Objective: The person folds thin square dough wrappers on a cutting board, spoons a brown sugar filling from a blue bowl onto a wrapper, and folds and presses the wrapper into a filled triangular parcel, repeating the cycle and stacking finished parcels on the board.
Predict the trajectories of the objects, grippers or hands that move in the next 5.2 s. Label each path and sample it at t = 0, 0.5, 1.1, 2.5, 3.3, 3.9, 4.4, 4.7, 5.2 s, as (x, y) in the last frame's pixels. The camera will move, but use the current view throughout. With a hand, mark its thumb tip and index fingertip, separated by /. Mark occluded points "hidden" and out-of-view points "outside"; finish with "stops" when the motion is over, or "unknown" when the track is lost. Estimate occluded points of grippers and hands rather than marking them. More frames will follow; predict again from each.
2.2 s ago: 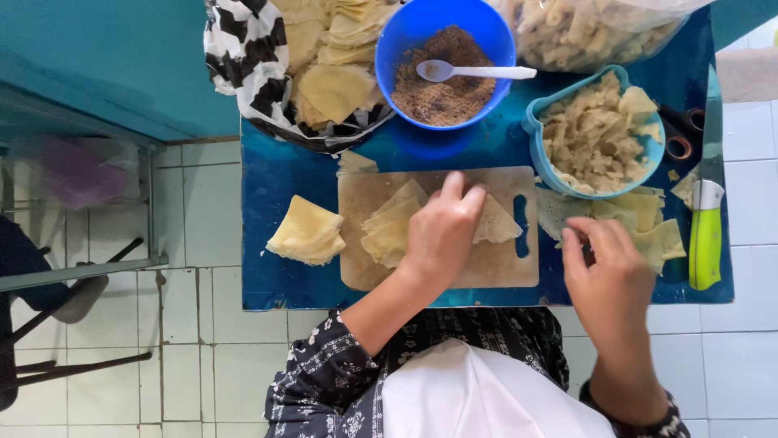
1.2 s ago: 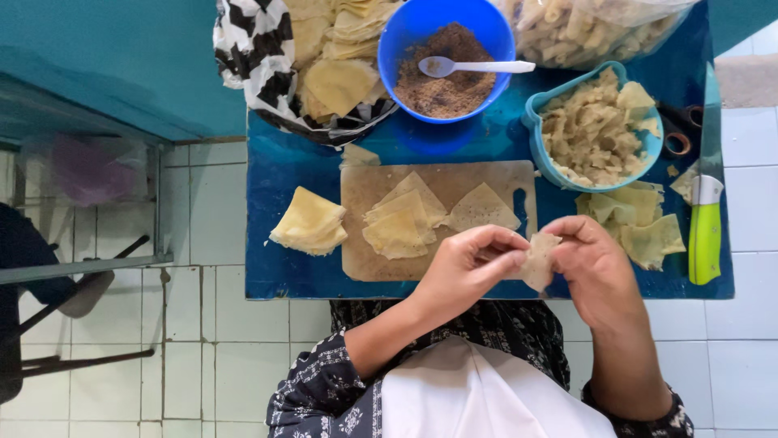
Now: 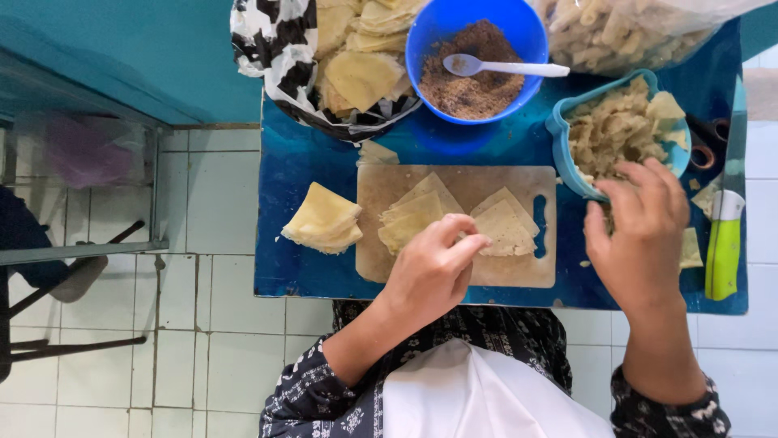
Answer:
white plastic spoon: (504, 68) (504, 68) (504, 68) (482, 66) (539, 140) (521, 255) (493, 98) (480, 87) (480, 87)
left hand: (467, 254)/(484, 243) (469, 239)/(482, 220) (466, 230)/(476, 205) (471, 229)/(475, 217) (474, 227)/(462, 225) (473, 230)/(469, 222) (484, 235)/(482, 229) (484, 235)/(476, 231) (486, 233)/(476, 229)
right hand: (597, 204)/(604, 188) (550, 236)/(509, 195) (536, 226)/(501, 183) (493, 56)/(494, 56) (620, 129)/(596, 135) (559, 307)/(552, 290) (537, 107)/(536, 80) (526, 184)/(539, 181) (527, 226)/(531, 220)

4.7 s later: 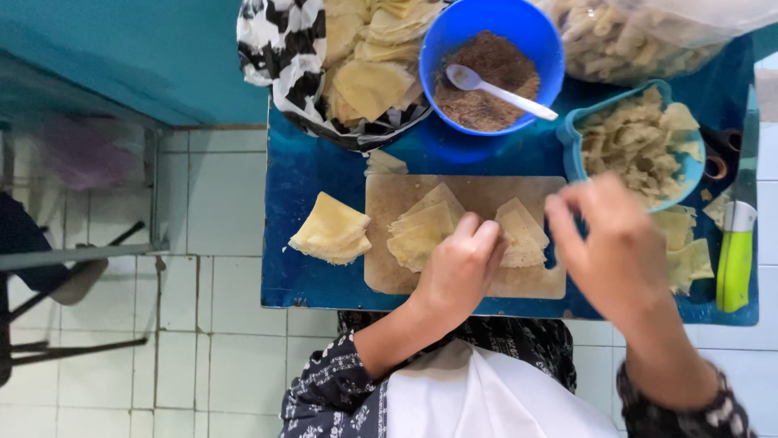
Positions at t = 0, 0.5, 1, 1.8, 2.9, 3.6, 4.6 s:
left hand: (504, 244)/(496, 240) (505, 241)/(495, 238) (504, 244)/(493, 239) (505, 246)/(496, 243) (489, 258)/(498, 249) (492, 248)/(495, 243) (491, 248)/(500, 232)
right hand: (548, 195)/(561, 192) (546, 234)/(550, 228) (538, 239)/(544, 238) (527, 242)/(540, 242) (520, 256)/(522, 247) (516, 259)/(516, 248) (517, 246)/(520, 236)

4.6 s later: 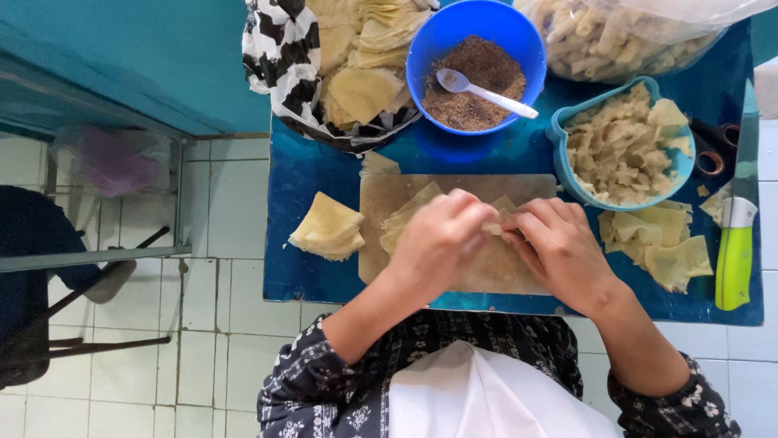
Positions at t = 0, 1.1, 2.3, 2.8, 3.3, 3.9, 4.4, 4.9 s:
small triangular dough wrapper: hidden hidden hidden (656, 219) (533, 240) (535, 260) (518, 263) (507, 250)
left hand: (480, 239)/(487, 222) (488, 242)/(496, 212) (394, 249)/(368, 202) (490, 261)/(499, 226) (526, 249)/(544, 234) (503, 258)/(497, 256) (509, 277)/(523, 240) (498, 250)/(491, 240)
right hand: (508, 237)/(511, 227) (518, 239)/(512, 221) outside (673, 221)/(680, 221) (568, 273)/(554, 254) (545, 243)/(537, 238) (544, 241)/(535, 238) (527, 254)/(524, 241)

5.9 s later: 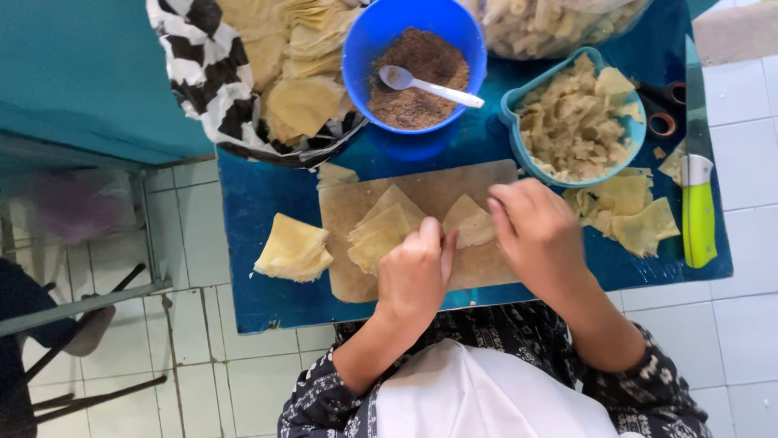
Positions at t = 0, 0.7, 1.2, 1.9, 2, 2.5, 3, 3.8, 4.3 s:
torn dough scrap: hidden hidden (629, 207) (655, 214) (654, 220) (645, 183) hidden hidden hidden
left hand: (454, 233)/(438, 241) (447, 230)/(429, 258) (434, 264)/(428, 271) (449, 282)/(440, 284) (451, 284)/(440, 285) (443, 294)/(434, 296) (430, 315)/(422, 310) (356, 296)/(342, 294) (376, 300)/(366, 297)
right hand: (494, 204)/(497, 193) (589, 224)/(599, 220) (640, 207)/(644, 199) (665, 216)/(680, 206) (657, 220)/(683, 208) (649, 195)/(657, 194) (635, 224)/(630, 217) (547, 192)/(541, 180) (477, 228)/(487, 216)

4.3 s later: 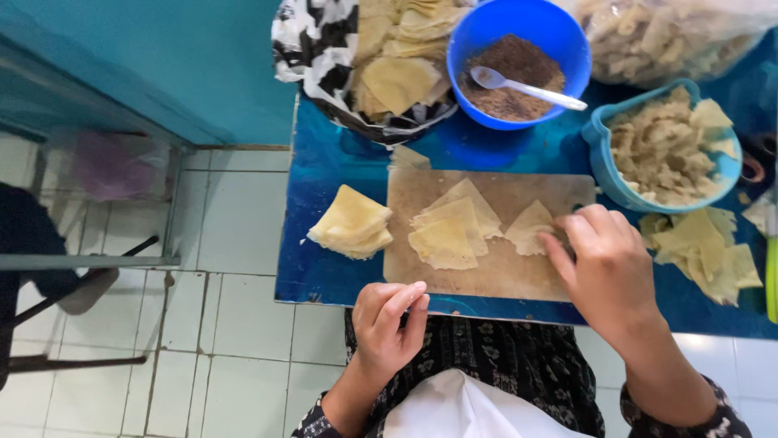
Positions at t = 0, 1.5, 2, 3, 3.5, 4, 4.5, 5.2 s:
small triangular dough wrapper: (531, 229) (542, 255) (536, 238) stops
small torn dough wrapper: (408, 161) (408, 161) (408, 161) (498, 225) (537, 232) (550, 250) (552, 255) (545, 296)
left hand: (424, 293)/(419, 285) (529, 246)/(533, 226) (525, 219)/(518, 216) (491, 205)/(495, 199) (512, 240)/(524, 224) (524, 254)/(528, 246) (523, 247)/(530, 237) (533, 284)/(544, 281)
right hand: (546, 239)/(561, 227) (568, 258)/(574, 240) (574, 240)/(577, 230) (516, 237)/(522, 216) (541, 243)/(546, 230) (574, 259)/(568, 251) (581, 260)/(578, 251) (587, 285)/(565, 264)

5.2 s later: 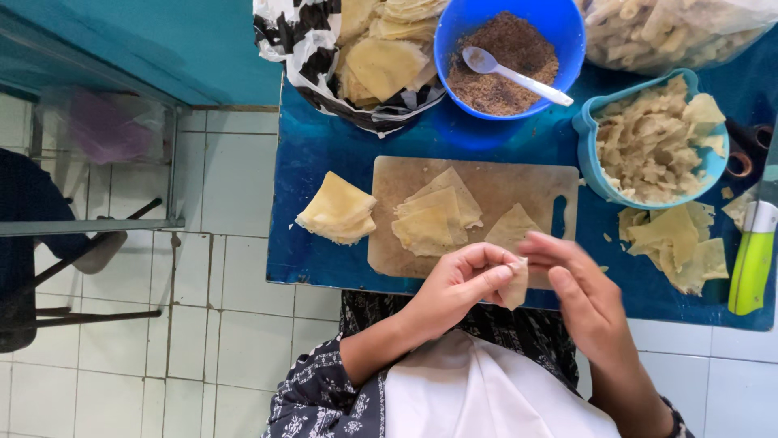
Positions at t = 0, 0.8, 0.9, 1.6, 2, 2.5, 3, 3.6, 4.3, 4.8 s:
white plastic spoon: (515, 77) (515, 77) (515, 77) (515, 77) (515, 77) (515, 77) (515, 77) (516, 52) (519, 43) (510, 55)
small torn dough wrapper: (514, 282) (518, 241) stops
left hand: (504, 272)/(516, 267) (497, 251)/(507, 232) (488, 256)/(504, 238) (488, 266)/(498, 247) (484, 270)/(498, 247) (483, 271)/(498, 248) (494, 263)/(497, 252) (503, 248)/(488, 236) stops
right hand: (553, 274)/(536, 254) (545, 241)/(556, 232) (586, 228)/(598, 210) (560, 251)/(517, 214) (578, 254)/(515, 218) (563, 250)/(513, 217) (644, 242)/(639, 188) (538, 59)/(540, 45) (558, 16)/(539, 28) (554, 23)/(533, 37)

